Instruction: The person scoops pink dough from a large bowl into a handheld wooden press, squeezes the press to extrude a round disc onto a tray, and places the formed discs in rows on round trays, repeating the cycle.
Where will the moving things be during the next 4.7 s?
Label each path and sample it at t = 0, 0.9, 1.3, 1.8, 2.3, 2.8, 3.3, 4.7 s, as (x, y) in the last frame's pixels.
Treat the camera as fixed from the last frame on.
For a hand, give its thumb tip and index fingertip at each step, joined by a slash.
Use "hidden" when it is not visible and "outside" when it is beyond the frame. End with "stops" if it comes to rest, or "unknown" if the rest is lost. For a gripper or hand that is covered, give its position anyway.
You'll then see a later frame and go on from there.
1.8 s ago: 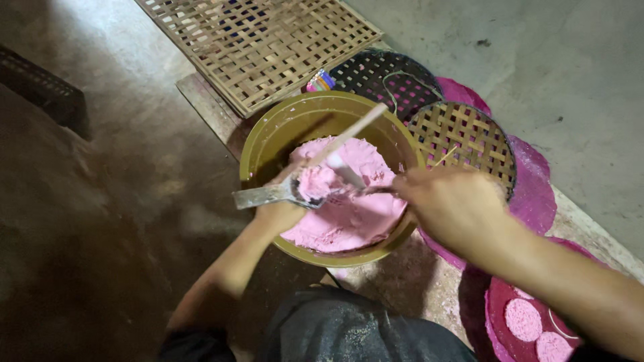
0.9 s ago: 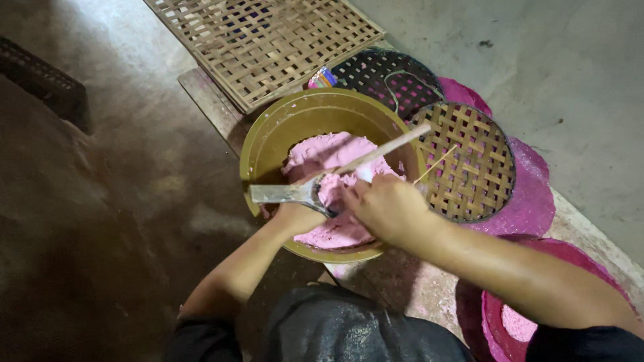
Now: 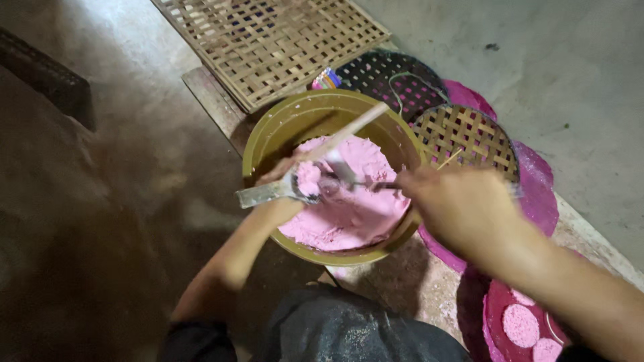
wooden dough press: (300, 179) (307, 180) (290, 159) (307, 143) (250, 91) (434, 275) outside outside
metal knife: (374, 185) (353, 186) (355, 175) (358, 162) (327, 203) (346, 207) stops
white ring mold: (565, 327) (565, 327) (565, 327) (565, 327) (565, 327) (565, 327) (565, 327) (543, 337)
round tray with red mesh and magenta rim: (538, 317) (538, 317) (538, 317) (538, 317) (538, 317) (538, 317) (538, 317) (583, 352)
left hand: (315, 195)/(314, 162) (320, 182)/(315, 143) (311, 173)/(301, 143) (320, 164)/(308, 123) (276, 112)/(271, 111) (404, 288)/(411, 268) outside (525, 350)/(547, 337)
right hand: (414, 199)/(394, 186) (394, 204)/(380, 189) (375, 198)/(369, 179) (372, 186)/(366, 160) (344, 217)/(328, 195) (505, 303)/(528, 240) outside outside

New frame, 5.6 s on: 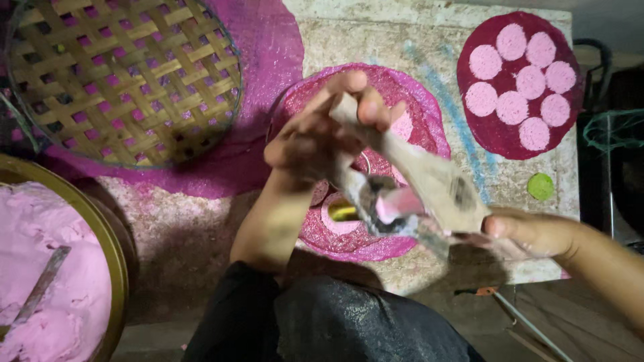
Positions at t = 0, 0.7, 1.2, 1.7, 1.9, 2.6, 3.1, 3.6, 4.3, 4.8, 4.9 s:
wooden dough press: (413, 196) (404, 165) (370, 161) (367, 145) (361, 153) (368, 137) (487, 171) (534, 204) (475, 195) (362, 194) (357, 190)
white ring mold: (352, 166) (352, 166) (352, 166) (352, 166) (352, 166) (352, 166) (349, 170) (307, 114) (312, 179) (310, 197) (310, 197)
left hand: (310, 159)/(370, 78) (311, 105)/(329, 86) (293, 90)/(300, 84) (297, 62)/(306, 61) (287, 78)/(296, 74) (292, 57)/(315, 55) (357, 189)/(339, 131) (293, 115)/(270, 81) (315, 204)/(318, 197) (238, 135)/(309, 104) (233, 117)/(283, 116)
right hand: (496, 221)/(436, 220) (470, 181)/(444, 197) (417, 180)/(412, 217) (402, 176)/(392, 182) (397, 179)/(395, 202) (402, 168)/(386, 154) (490, 237)/(464, 180) (536, 260)/(505, 224) (485, 257)/(461, 211) (413, 204)/(394, 221) (406, 198)/(393, 215)

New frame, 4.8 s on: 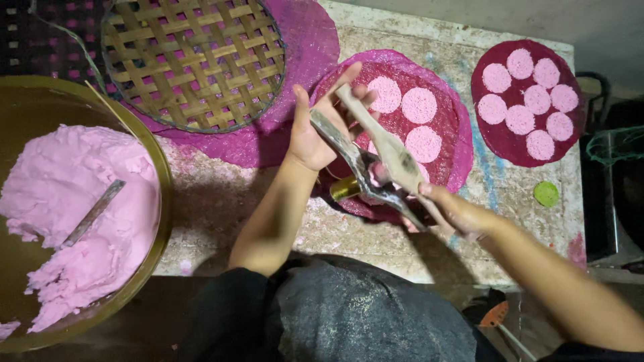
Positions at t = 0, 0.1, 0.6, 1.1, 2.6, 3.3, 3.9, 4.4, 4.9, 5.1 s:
wooden dough press: (384, 166) (382, 159) (363, 149) (351, 136) (464, 158) (413, 190) (249, 345) (0, 316) outside outside
metal knife: (95, 213) (95, 213) (95, 213) (95, 213) (95, 213) (95, 213) (95, 213) (87, 213) (79, 213) (72, 246)
white ring mold: (339, 164) (339, 164) (339, 164) (339, 164) (344, 156) (356, 113) stops
left hand: (291, 94)/(351, 76) (287, 81)/(330, 82) (279, 97)/(295, 107) (267, 77)/(286, 90) (346, 177)/(334, 116) (383, 212)/(406, 159) (227, 333)/(232, 318) outside/(29, 336) outside outside
right hand: (428, 184)/(408, 205) (424, 172)/(409, 195) (386, 157)/(404, 191) (378, 152)/(381, 157) (482, 200)/(446, 189) (428, 250)/(437, 215) outside/(311, 325) (107, 176)/(54, 193) (74, 232)/(78, 209) (72, 255)/(67, 243)

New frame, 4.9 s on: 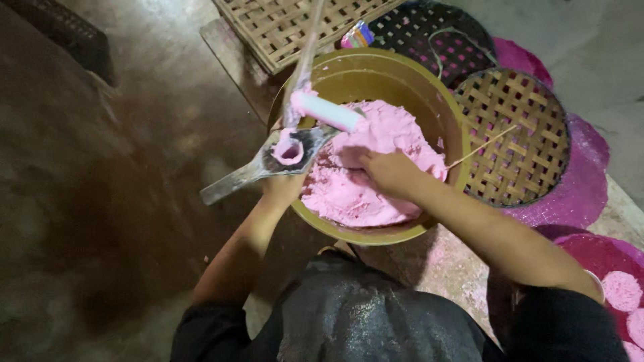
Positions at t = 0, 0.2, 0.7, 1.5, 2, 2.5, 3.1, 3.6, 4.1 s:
wooden dough press: (294, 136) (296, 139) (327, 158) (345, 132) (345, 131) (356, 168) (292, 117) (487, 247) outside
metal knife: (352, 169) (340, 185) (416, 212) (386, 180) (389, 182) (394, 169) (400, 155) (345, 161) (345, 161)
left hand: (311, 150)/(303, 143) (313, 152)/(302, 140) (341, 169)/(328, 136) (354, 153)/(342, 110) (359, 141)/(347, 100) (362, 179)/(362, 149) (308, 134)/(297, 110) (434, 277)/(453, 259) outside/(504, 353)
right hand: (351, 180)/(361, 168) (354, 197)/(349, 185) (447, 231)/(433, 223) (411, 209)/(406, 176) (412, 201)/(404, 172) (408, 198)/(399, 182) (430, 190)/(433, 181) (620, 251)/(556, 166) outside

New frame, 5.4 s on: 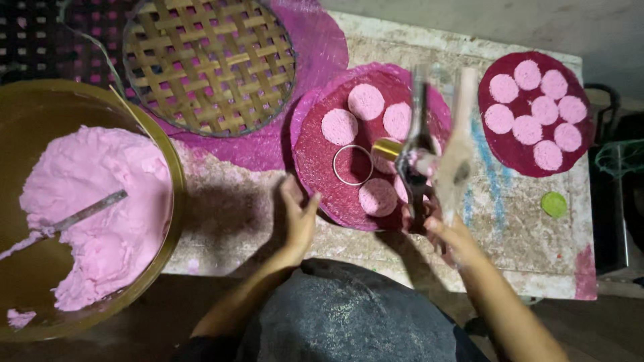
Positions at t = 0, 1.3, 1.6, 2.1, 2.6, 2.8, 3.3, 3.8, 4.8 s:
wooden dough press: (433, 166) (381, 141) (366, 137) (374, 137) (385, 145) (443, 150) (487, 178) (460, 168) (336, 134)
white ring mold: (352, 165) (352, 165) (352, 165) (352, 165) (352, 165) (358, 163) (334, 150) (319, 155) (313, 153)
round tray with red mesh and magenta rim: (370, 147) (378, 137) (378, 137) (378, 137) (378, 137) (378, 137) (378, 137) (374, 140) (373, 133)
left hand: (319, 190)/(292, 172) (309, 90)/(324, 96) (296, 74)/(306, 83) (310, 77)/(323, 84) (326, 92)/(344, 90) (353, 184)/(361, 135) (332, 180)/(339, 119) (322, 177)/(310, 113) (247, 92)/(275, 107)
right hand: (434, 221)/(417, 189) (411, 159)/(419, 184) (391, 160)/(392, 174) (406, 151)/(411, 180) (414, 173)/(404, 172) (465, 197)/(435, 179) (504, 223)/(473, 193) (479, 211)/(440, 197) (366, 143)/(377, 154)

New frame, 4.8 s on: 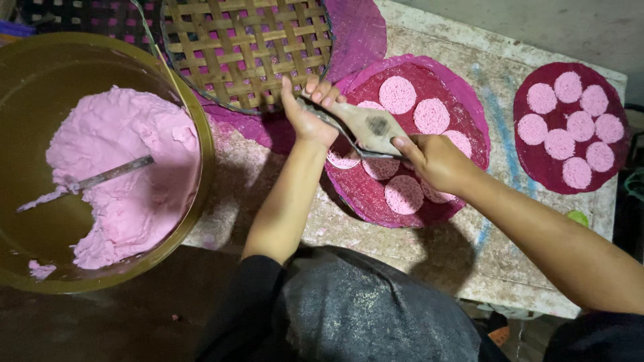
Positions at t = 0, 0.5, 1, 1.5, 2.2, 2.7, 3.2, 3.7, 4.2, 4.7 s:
wooden dough press: (366, 129) (353, 131) (319, 169) (208, 328) outside outside outside (67, 192) (85, 168) (44, 177)
metal knife: (106, 176) (106, 176) (106, 176) (106, 176) (75, 173) (123, 198) (200, 210) (149, 144) (109, 171) (111, 153)
left hand: (281, 74)/(307, 93) (267, 70)/(296, 92) (370, 172)/(351, 175) (200, 292)/(194, 273) outside/(5, 218) outside outside (86, 197)/(49, 174) (92, 188)/(72, 148) (62, 183)/(5, 144)
right hand: (396, 141)/(404, 154) (383, 142)/(387, 153) (390, 216)/(417, 163) (281, 331)/(293, 299) (54, 180)/(34, 167) (103, 212)/(88, 202) (203, 220)/(165, 218) (145, 190)/(125, 163) (80, 186)/(77, 177) (117, 167)/(95, 157)

